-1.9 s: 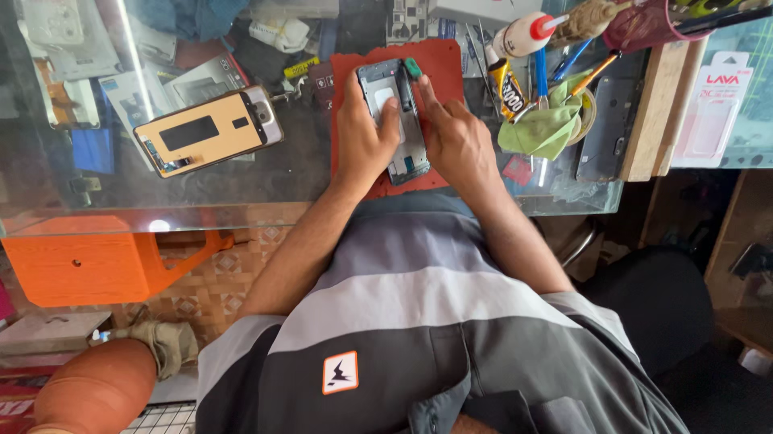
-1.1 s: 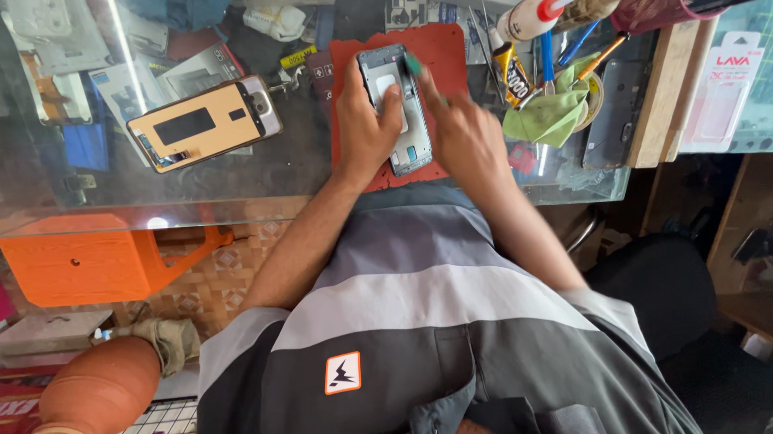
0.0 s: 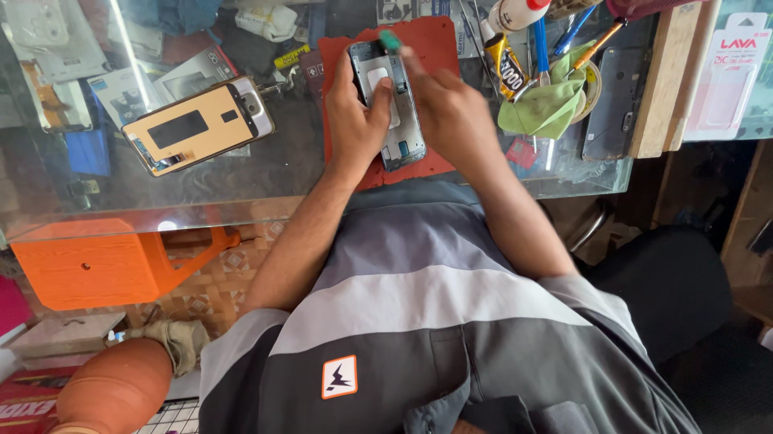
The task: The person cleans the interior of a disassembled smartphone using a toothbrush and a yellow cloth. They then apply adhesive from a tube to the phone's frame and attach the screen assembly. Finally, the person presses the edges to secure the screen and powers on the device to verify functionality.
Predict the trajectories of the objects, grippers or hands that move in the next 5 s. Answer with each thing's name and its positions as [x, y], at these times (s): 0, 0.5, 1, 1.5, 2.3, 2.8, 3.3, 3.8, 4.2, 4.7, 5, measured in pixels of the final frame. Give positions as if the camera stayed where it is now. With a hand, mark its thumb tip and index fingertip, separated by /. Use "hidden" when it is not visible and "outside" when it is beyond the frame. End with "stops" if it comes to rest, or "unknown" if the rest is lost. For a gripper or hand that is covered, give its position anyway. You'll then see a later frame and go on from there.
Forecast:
smartphone frame without screen: [388, 105] [385, 105] [387, 102] [390, 101] [383, 96] [350, 113] [371, 140] [383, 130] [367, 113] [341, 96] [350, 110]
green toothbrush: [403, 60] [399, 55] [419, 86] [463, 141] [452, 158] [487, 120] [497, 117] [490, 109] [487, 109] [492, 109] [448, 114]
left hand: [384, 78]/[372, 53] [384, 79]/[371, 52] [386, 75]/[375, 51] [390, 78]/[374, 53] [378, 78]/[355, 50] [330, 119]/[271, 102] [360, 149]/[302, 137] [386, 138]/[331, 125] [363, 121]/[299, 103] [331, 107]/[280, 75] [333, 114]/[304, 86]
right hand: [425, 99]/[403, 51] [421, 94]/[394, 53] [437, 116]/[418, 67] [471, 178]/[456, 134] [461, 195]/[448, 164] [474, 140]/[480, 126] [447, 112]/[457, 110] [439, 122]/[455, 111] [463, 111]/[467, 106] [472, 104]/[475, 85] [441, 115]/[426, 82]

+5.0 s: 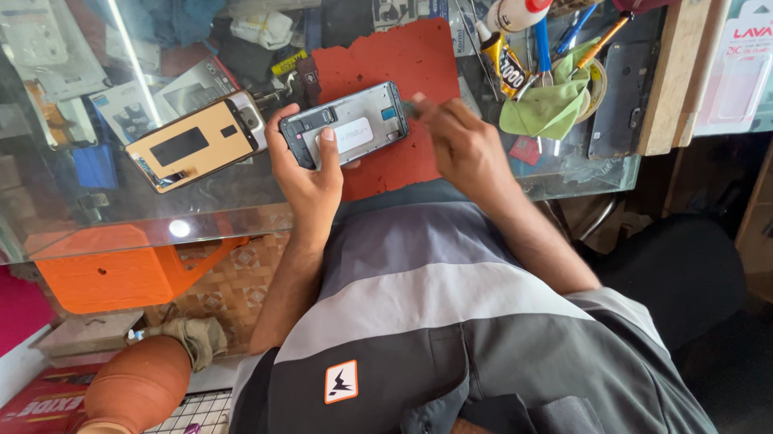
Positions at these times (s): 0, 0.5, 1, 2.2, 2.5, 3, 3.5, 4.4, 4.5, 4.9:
smartphone frame without screen: [344, 127] [348, 123] [372, 119] [379, 112] [381, 115] [377, 120] [378, 118] [404, 146] [402, 148] [395, 141]
green toothbrush: [444, 128] [464, 169] [436, 91] [422, 129] [426, 152] [403, 97] [443, 180] [465, 142] [468, 137] [481, 115]
left hand: [328, 132]/[297, 106] [329, 127]/[300, 106] [378, 141]/[330, 107] [387, 119]/[359, 89] [389, 119]/[361, 88] [386, 121]/[360, 91] [384, 119]/[363, 92] [400, 166]/[392, 119] [399, 166]/[390, 125] [392, 158]/[377, 114]
right hand: [438, 129]/[420, 97] [431, 161]/[405, 138] [439, 114]/[430, 66] [441, 162]/[418, 118] [440, 180]/[419, 133] [416, 126]/[402, 74] [459, 202]/[439, 170] [453, 89]/[459, 87] [448, 90]/[458, 90] [476, 92]/[479, 92]

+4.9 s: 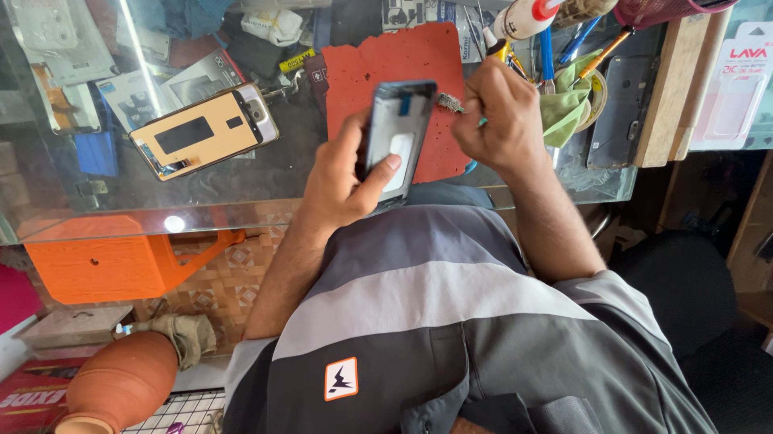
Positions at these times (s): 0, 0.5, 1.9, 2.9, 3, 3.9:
smartphone frame without screen: [396, 142] [358, 116] [365, 130] [411, 135] [413, 135] [394, 133]
left hand: [393, 158]/[380, 115] [371, 130]/[330, 93] [384, 152]/[338, 111] [417, 167]/[388, 136] [419, 166]/[389, 137] [411, 165]/[368, 132]
right hand: [477, 98]/[479, 97] [428, 152]/[424, 155] [445, 143]/[434, 145] [435, 149]/[447, 149] [436, 150]/[448, 150] [445, 150]/[455, 151]

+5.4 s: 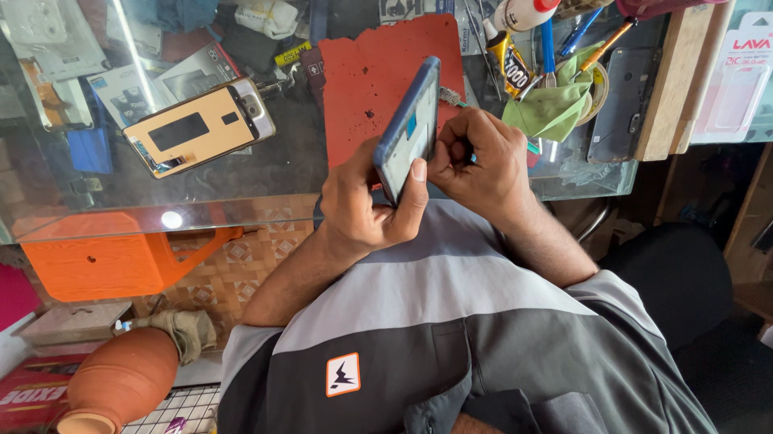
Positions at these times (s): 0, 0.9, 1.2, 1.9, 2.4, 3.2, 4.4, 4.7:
smartphone frame without screen: [408, 133] [365, 117] [365, 118] [422, 134] [392, 128] [368, 115] [393, 106] [394, 108]
left hand: [419, 165]/[383, 140] [384, 148]/[330, 103] [387, 150]/[335, 103] [425, 165]/[399, 140] [411, 161]/[366, 137] [391, 152]/[334, 111] [362, 127]/[364, 136] [356, 124]/[323, 92]
right hand: [434, 141]/[455, 140] [470, 133]/[461, 146] [441, 138]/[445, 137] [438, 140]/[450, 141] [443, 139]/[456, 137] [485, 133]/[479, 146] [447, 106]/[447, 90] [457, 105]/[457, 96]

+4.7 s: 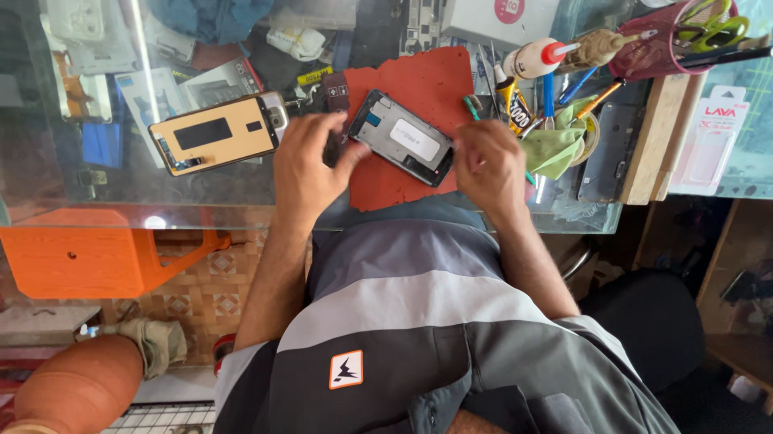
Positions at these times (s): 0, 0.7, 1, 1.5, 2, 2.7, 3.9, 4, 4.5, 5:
smartphone frame without screen: [403, 137] [410, 135] [422, 133] stops
yellow adhesive tube: [516, 108] [517, 106] [444, 195] [425, 204] [429, 203] [412, 179] [408, 118] [408, 118] [405, 122] [405, 128]
small white tube cap: [500, 74] hidden hidden hidden [394, 203] [384, 170] [351, 129] [352, 129] [360, 127] [360, 127]
left hand: [367, 148]/[342, 117] [412, 168]/[357, 93] [416, 210]/[415, 181] [409, 225]/[406, 207] [409, 215]/[404, 178] [379, 154]/[379, 169] [338, 114]/[368, 117] [340, 114]/[370, 113] [349, 113]/[375, 115] [351, 112]/[376, 111]
right hand: [459, 141]/[461, 133] [517, 112]/[525, 101] [444, 190]/[436, 181] [432, 195]/[435, 180] [425, 208]/[411, 189] [414, 175]/[392, 157] [413, 111]/[417, 105] [413, 111]/[416, 105] [412, 118]/[415, 113] [413, 125]/[413, 118]

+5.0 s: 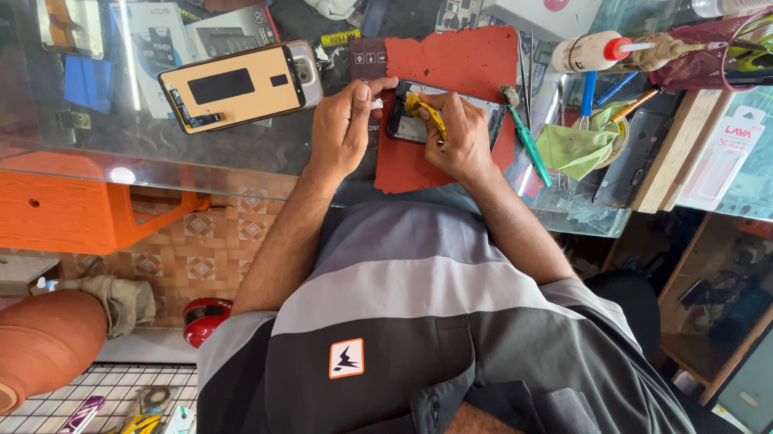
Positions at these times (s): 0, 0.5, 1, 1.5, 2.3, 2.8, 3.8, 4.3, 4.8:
smartphone frame without screen: [446, 117] [446, 117] [446, 117] [446, 117] [446, 117] [445, 122] [415, 111] stops
yellow adhesive tube: [425, 111] [423, 119] [419, 130] [418, 137] [469, 113] [500, 94] [493, 85] [441, 75] [438, 71]
left hand: [366, 84]/[390, 87] [365, 84]/[391, 82] [366, 83]/[391, 81] [367, 84]/[390, 81] [373, 90]/[370, 99] [389, 115]/[384, 112] [405, 102]/[399, 87] [397, 97]/[396, 77] [401, 97]/[399, 80]
right hand: [427, 108]/[429, 101] [425, 116]/[424, 108] [437, 140]/[421, 120] [438, 149]/[422, 127] [465, 109]/[466, 102] [501, 93]/[497, 94] [487, 88]/[490, 77] [437, 73]/[446, 67] [434, 69]/[441, 62]

